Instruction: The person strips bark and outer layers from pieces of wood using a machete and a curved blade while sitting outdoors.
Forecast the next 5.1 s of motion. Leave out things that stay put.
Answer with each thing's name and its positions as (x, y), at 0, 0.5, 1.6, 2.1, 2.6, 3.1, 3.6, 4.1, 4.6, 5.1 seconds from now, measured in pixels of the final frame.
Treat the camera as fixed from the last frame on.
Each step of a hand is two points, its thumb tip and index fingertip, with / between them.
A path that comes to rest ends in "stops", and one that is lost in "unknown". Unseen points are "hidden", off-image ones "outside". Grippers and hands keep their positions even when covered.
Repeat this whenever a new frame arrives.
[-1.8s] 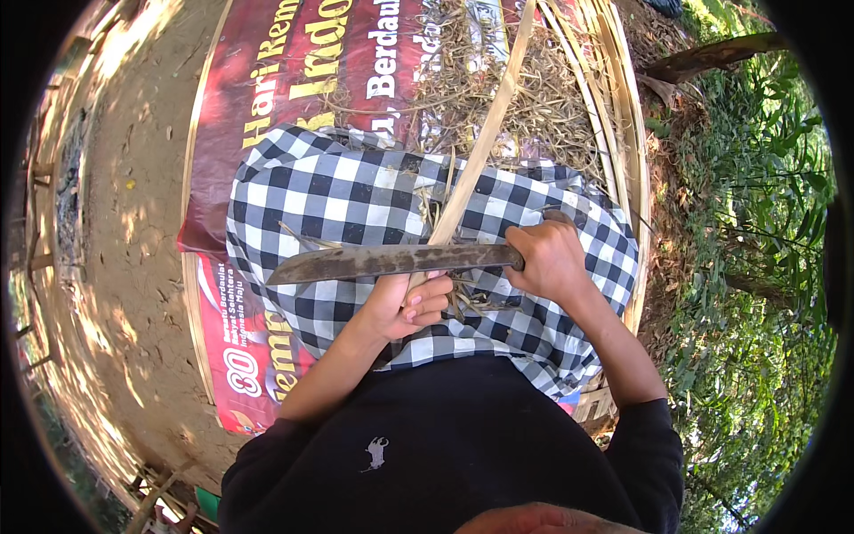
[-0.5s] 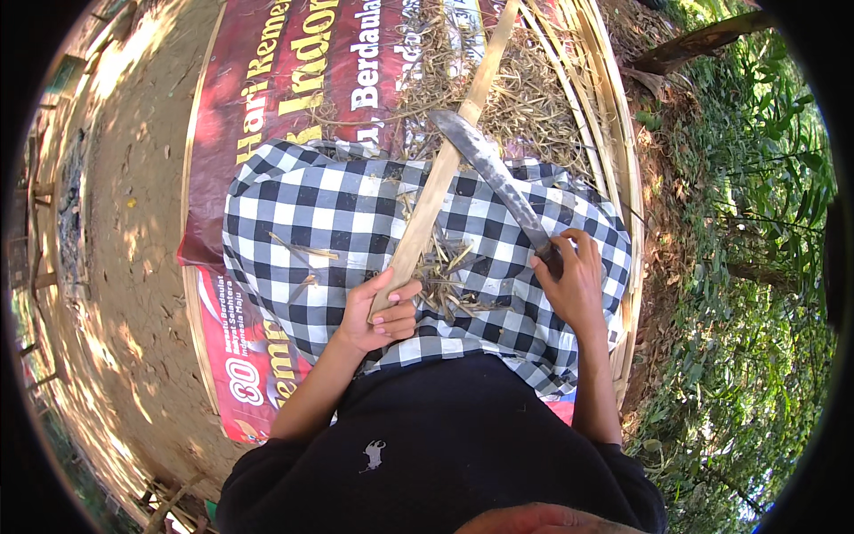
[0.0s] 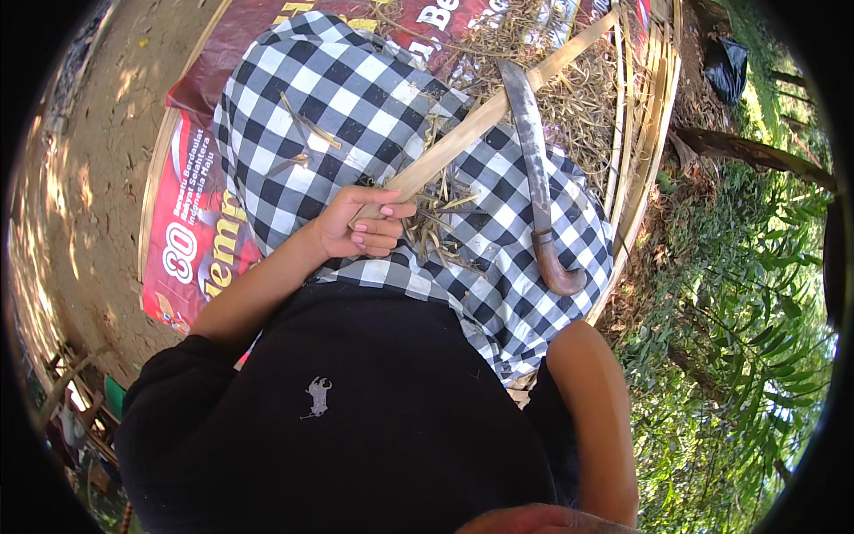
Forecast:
long flat bamboo strip: (486, 117) (475, 122) hidden (470, 127) (523, 84) (531, 74) stops

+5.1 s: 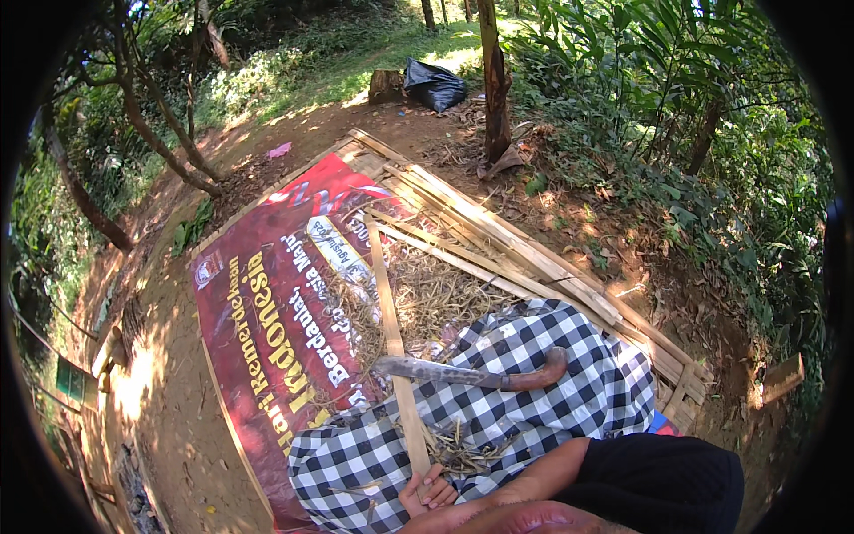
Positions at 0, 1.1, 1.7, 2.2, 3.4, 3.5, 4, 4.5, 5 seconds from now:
machete with curved wooden handle: (474, 378) (476, 371) (434, 459) (435, 350) (454, 448) (449, 359) (450, 403) (440, 324) (423, 349)
long flat bamboo strip: (395, 347) (399, 370) (388, 395) (393, 398) (397, 392) (393, 392) (396, 387) (402, 380) (408, 381)
left hand: (413, 471)/(427, 483) (417, 467)/(438, 453) (398, 460)/(429, 462) (406, 465)/(441, 469) (413, 467)/(446, 475) (411, 472)/(444, 480) (414, 472)/(446, 479) (425, 479)/(452, 489) (431, 483)/(452, 496)
right hand: outside (522, 391)/(527, 376) (494, 433)/(498, 422) (495, 370)/(504, 362) (506, 392)/(506, 384) (503, 357)/(508, 350) (504, 375)/(510, 366) (494, 337)/(500, 332) (478, 334)/(484, 329)

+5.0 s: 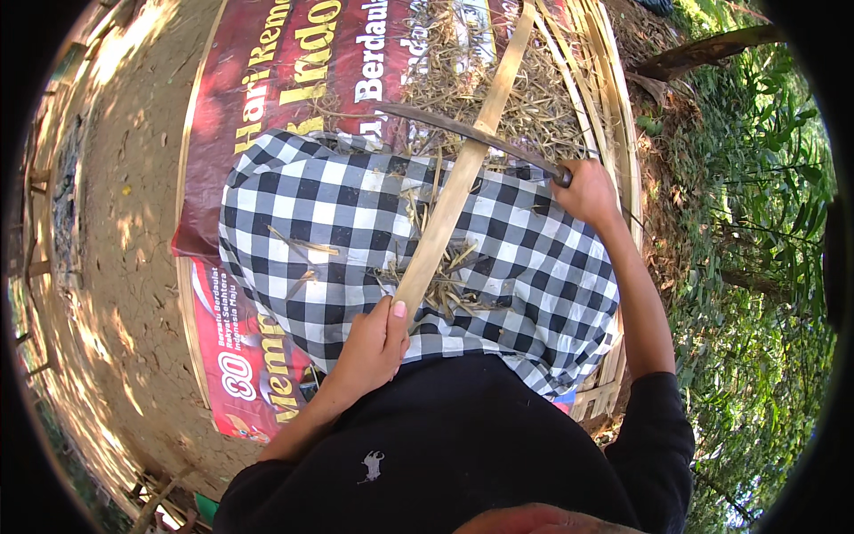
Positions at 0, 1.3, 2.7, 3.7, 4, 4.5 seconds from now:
machete with curved wooden handle: (483, 138) (450, 216) (468, 196) (443, 265) (432, 242) (404, 310)
long flat bamboo strip: (468, 162) (443, 178) (440, 184) (454, 219) (452, 215) (456, 208)
left hand: (401, 299)/(404, 325) (377, 292)/(400, 327) (378, 302)/(398, 333) (393, 306)/(404, 342) (394, 294)/(403, 329) (391, 299)/(401, 331)
right hand: (554, 181)/(561, 182) (541, 241)/(550, 235) (543, 239)/(552, 237) (545, 285)/(553, 279) (517, 305)/(527, 297) (504, 311)/(515, 299)

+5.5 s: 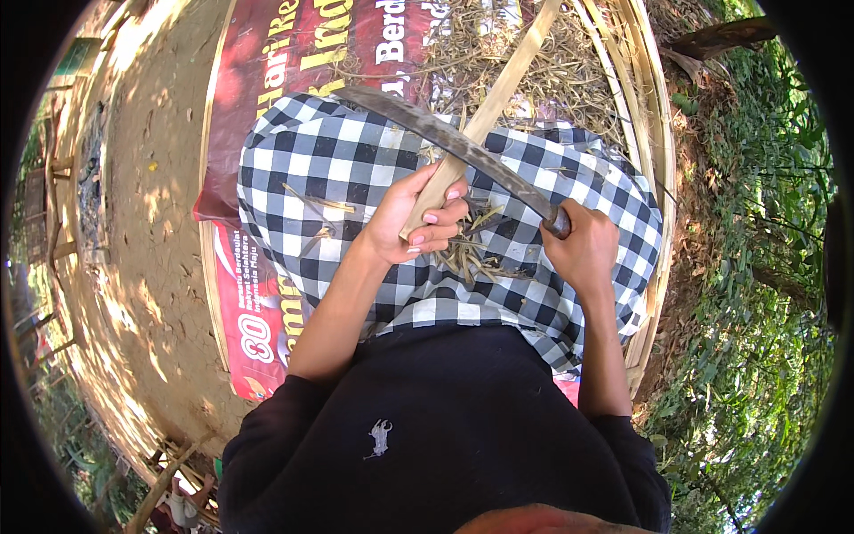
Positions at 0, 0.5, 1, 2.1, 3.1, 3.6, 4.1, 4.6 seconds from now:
machete with curved wooden handle: (467, 151) (506, 116) (550, 99) (644, 112) (568, 109) (610, 61) (583, 57) hidden
long flat bamboo strip: (498, 97) (493, 126) hidden (489, 135) (483, 152) (502, 152) stops
left hand: (439, 161)/(448, 195) (432, 191)/(443, 230) unknown
right hand: (551, 224)/(562, 222) (573, 182)/(581, 182) (596, 173)/(605, 177) (681, 93)/(679, 122) (583, 63)/(591, 89) (581, 63)/(598, 90) (554, 69)/(575, 96) (634, 57)/(647, 90)

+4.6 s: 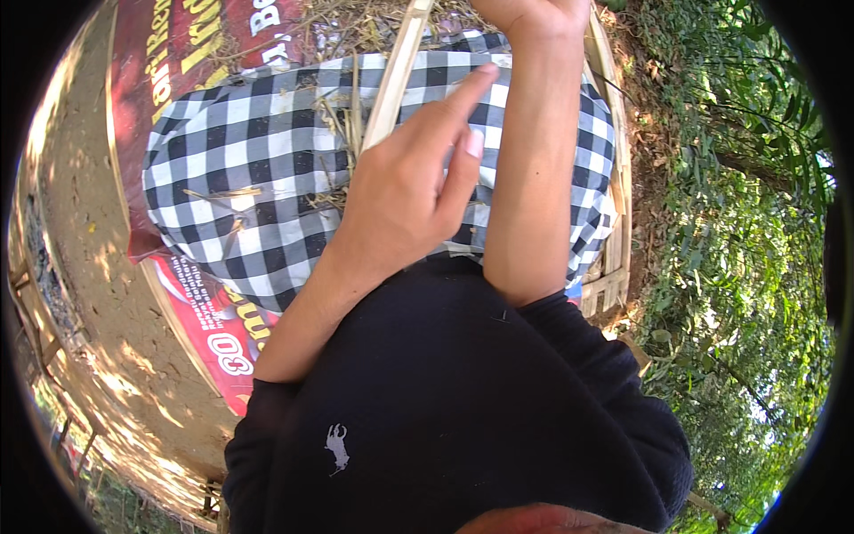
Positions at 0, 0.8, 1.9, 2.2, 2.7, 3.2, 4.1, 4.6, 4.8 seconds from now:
machete with curved wooden handle: hidden hidden hidden hidden hidden outside (326, 60) (333, 71) (349, 67)
left hand: (461, 133)/(484, 86) (454, 157)/(534, 118) (543, 237)/(532, 167) (511, 244)/(506, 201) (520, 290)/(516, 264) (316, 41)/(332, 62) (334, 192)/(328, 176) (262, 143)/(280, 143) (152, 25)/(180, 22)
right hand: outside outside (531, 47)/(547, 71) (552, 87)/(558, 96) outside outside (262, 179)/(329, 175) (285, 198)/(339, 195) (320, 166)/(362, 181)

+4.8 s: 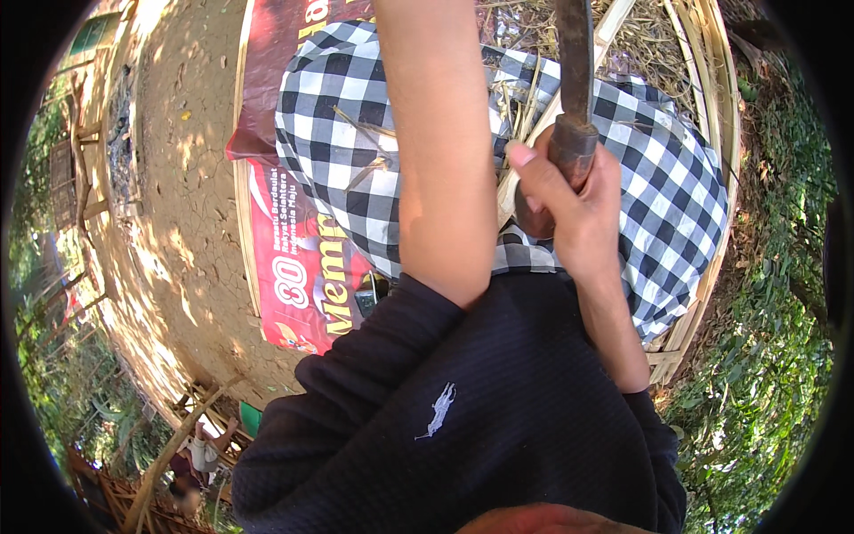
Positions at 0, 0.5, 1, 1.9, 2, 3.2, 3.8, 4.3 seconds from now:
machete with curved wooden handle: (576, 73) (660, 105) (513, 149) (641, 107) (655, 91) (582, 144) (557, 155) (631, 71)
long flat bamboo strip: (604, 35) (600, 52) (586, 62) (593, 69) (594, 66) (599, 67) (594, 59) (603, 59)
left hand: outside (533, 195)/(498, 177) (518, 180)/(519, 185) (521, 186)/(536, 204) (517, 188)/(532, 207) (507, 217)/(517, 231) (504, 221)/(515, 230) (497, 218)/(507, 225)
right hand: (519, 145)/(547, 176) (650, 183)/(663, 198) (595, 227)/(614, 228) (674, 182)/(684, 184) (681, 175)/(691, 180) (671, 163)/(680, 163) (654, 171)/(663, 160) (685, 141)/(692, 144)

